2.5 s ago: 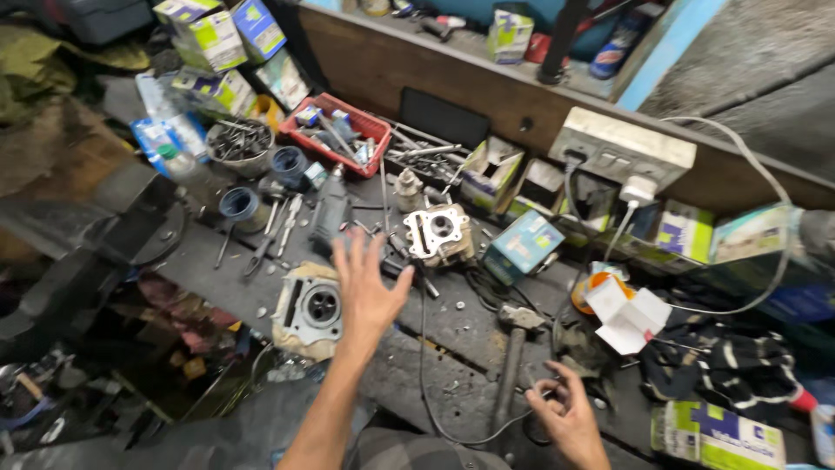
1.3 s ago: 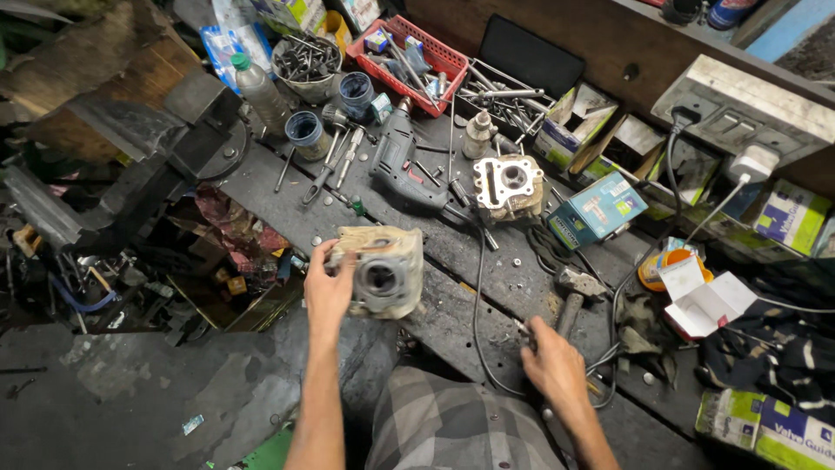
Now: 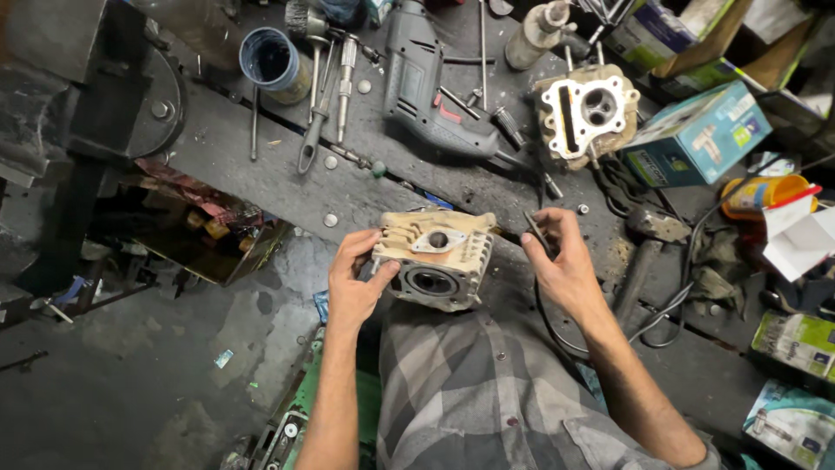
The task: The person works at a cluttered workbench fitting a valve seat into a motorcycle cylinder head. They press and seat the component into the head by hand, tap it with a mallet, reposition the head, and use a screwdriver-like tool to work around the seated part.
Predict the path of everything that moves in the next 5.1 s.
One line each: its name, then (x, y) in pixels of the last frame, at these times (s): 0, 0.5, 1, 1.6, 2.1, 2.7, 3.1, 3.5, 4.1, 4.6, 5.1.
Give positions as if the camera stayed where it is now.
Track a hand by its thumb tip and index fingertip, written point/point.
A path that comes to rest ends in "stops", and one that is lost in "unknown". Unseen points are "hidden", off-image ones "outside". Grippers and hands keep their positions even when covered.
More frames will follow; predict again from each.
beige finned cylinder head with round grey gasket face: (436, 258) (438, 252) (483, 233) stops
thin metal scraper tool with brown slotted handle: (548, 248) (539, 240) (570, 245) (572, 285) (565, 291) (566, 278) (569, 274) (568, 270) (567, 266) (559, 273) (575, 268)
left hand: (397, 265)/(378, 237) (404, 260)/(382, 216) (480, 207)/(490, 182) (484, 195)/(492, 180) (480, 195)/(478, 173) (472, 195)/(477, 183) (464, 202)/(475, 195) (460, 205)/(474, 198) stops
right hand: (524, 239)/(538, 218) (530, 233)/(536, 202) (555, 227)/(556, 221) (512, 266)/(527, 267) (518, 266)/(527, 264) (515, 246)/(530, 253) (511, 245)/(526, 248) (517, 238)/(530, 245) (521, 231)/(536, 238) (507, 256)/(522, 257) (519, 237)/(538, 239)

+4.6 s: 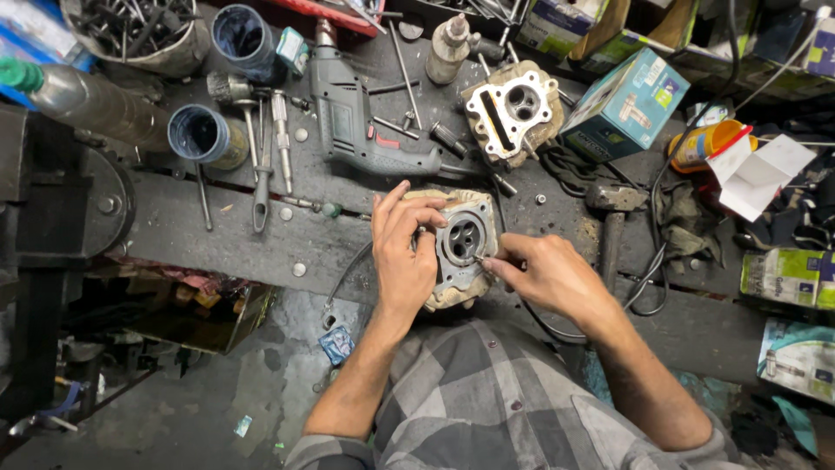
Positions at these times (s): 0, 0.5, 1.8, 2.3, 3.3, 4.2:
thin metal scraper tool with brown slotted handle: (538, 270) (551, 261) (546, 237) (557, 226) stops
right hand: (483, 266)/(499, 263) (490, 245)/(510, 241) (487, 240)/(502, 232) (486, 236)/(509, 228) (485, 227)/(505, 217) (483, 242)/(501, 233)

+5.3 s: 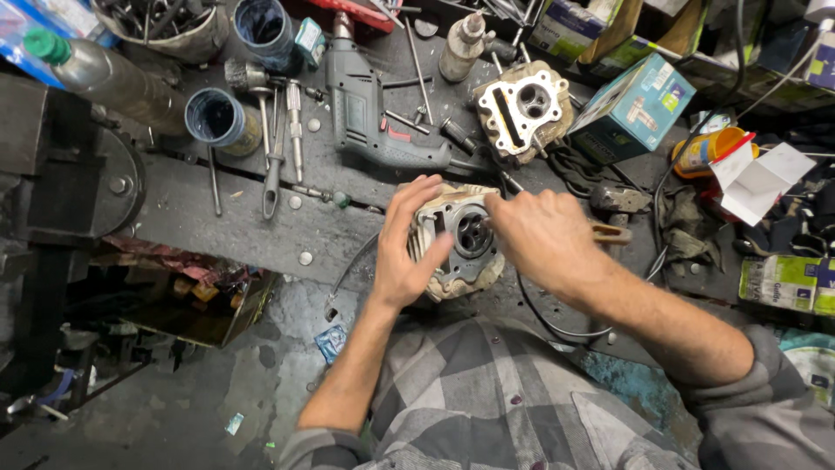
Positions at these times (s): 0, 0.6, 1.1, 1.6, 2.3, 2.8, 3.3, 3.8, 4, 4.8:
beige finned cylinder head with round grey gasket face: (461, 240) (458, 241) (449, 253) stops
thin metal scraper tool with brown slotted handle: (556, 227) (583, 239) (533, 280) (545, 277) (547, 273) (552, 265) (554, 279) (551, 263) (551, 264) (547, 281)
left hand: (450, 239)/(437, 191) (453, 260)/(441, 213) (474, 290)/(489, 236) (470, 285)/(485, 238) (478, 283)/(497, 236) stops
right hand: (507, 230)/(508, 218) (544, 234)/(550, 225) (494, 272)/(496, 263) (499, 270)/(501, 260) (509, 267)/(506, 260) (505, 267)/(508, 259) (501, 267)/(505, 257) (499, 256)/(505, 250) (499, 257)/(506, 249) (496, 272)/(500, 261)

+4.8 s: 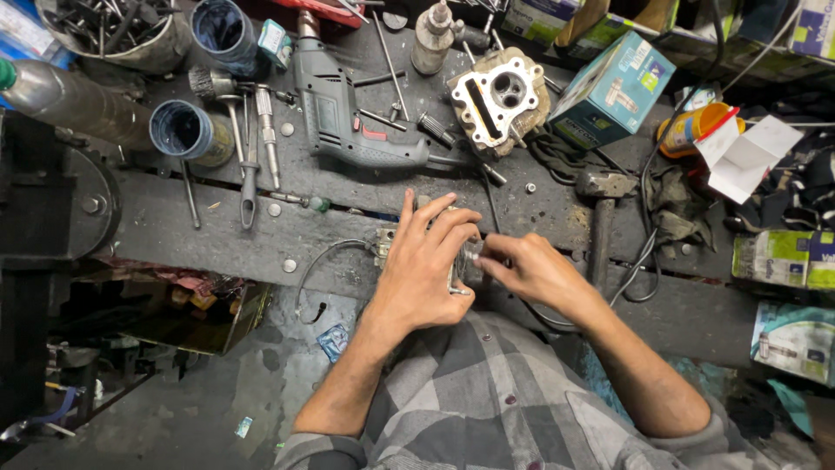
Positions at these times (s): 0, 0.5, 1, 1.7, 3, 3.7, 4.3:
thin metal scraper tool with brown slotted handle: (530, 270) (533, 258) (537, 262) (540, 250) (518, 252) (513, 286) (512, 281)
left hand: (460, 283)/(473, 235) (465, 281)/(480, 231) (472, 281)/(487, 229) (481, 278)/(492, 221) (455, 289)/(467, 236) (448, 288)/(456, 243) (448, 288)/(457, 243)
right hand: (479, 264)/(483, 253) (483, 248)/(487, 237) (489, 257)/(494, 247) (492, 246)/(491, 234) (474, 251)/(479, 243) (465, 276)/(478, 270) (464, 265)/(479, 264)

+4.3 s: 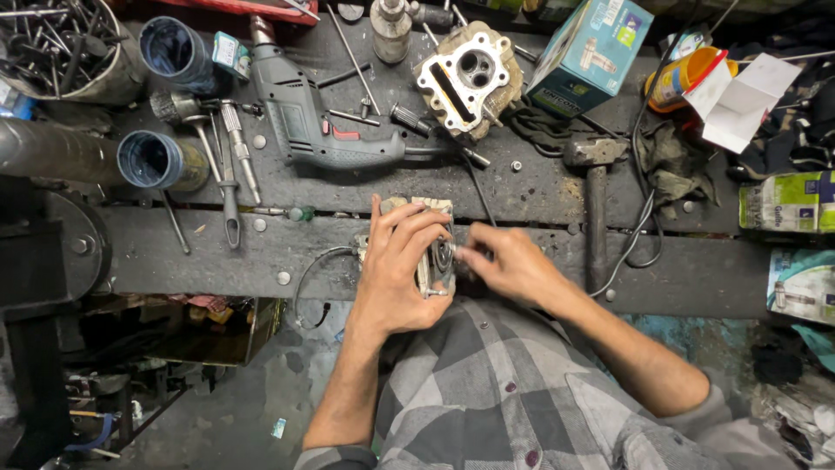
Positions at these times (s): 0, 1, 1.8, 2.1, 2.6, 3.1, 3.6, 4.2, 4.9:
thin metal scraper tool with brown slotted handle: (509, 262) (505, 276) (502, 275) (499, 267) (502, 275) (511, 270) (532, 274) (530, 282) (527, 266)
right hand: (459, 252)/(474, 249) (456, 267)/(467, 275) (457, 276)/(468, 282) (468, 255)/(477, 262) (466, 263)/(470, 263) (465, 261)/(479, 260) (471, 269)/(487, 263) (468, 277)/(478, 266) (469, 266)/(473, 248)

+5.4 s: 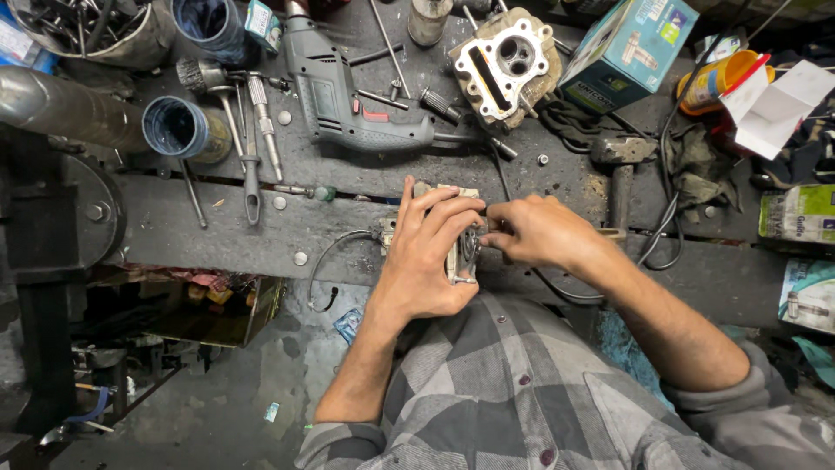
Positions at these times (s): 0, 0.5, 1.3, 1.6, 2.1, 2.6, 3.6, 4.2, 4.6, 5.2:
beige finned cylinder head with round grey gasket face: (434, 235) (435, 236) (451, 230) (456, 234) (452, 225) (458, 226) (452, 214) stops
thin metal scraper tool with brown slotted handle: (551, 232) (522, 263) (556, 228) (540, 235) (537, 200) (523, 202) (525, 174) (522, 177) (519, 169) (513, 166)
left hand: (464, 274)/(476, 220) (465, 272)/(474, 223) (474, 272)/(418, 253) (493, 279)/(443, 269) (484, 259)/(426, 244) (499, 263)/(421, 253) (490, 253)/(400, 216) stops
right hand: (482, 245)/(494, 231) (481, 253)/(494, 251) (535, 237)/(537, 214) (510, 247)/(514, 229) (503, 207)/(502, 192) (494, 227)/(487, 206) (470, 195)/(471, 183) (470, 204)/(466, 192) (473, 190)/(467, 179) (469, 188)/(471, 175)

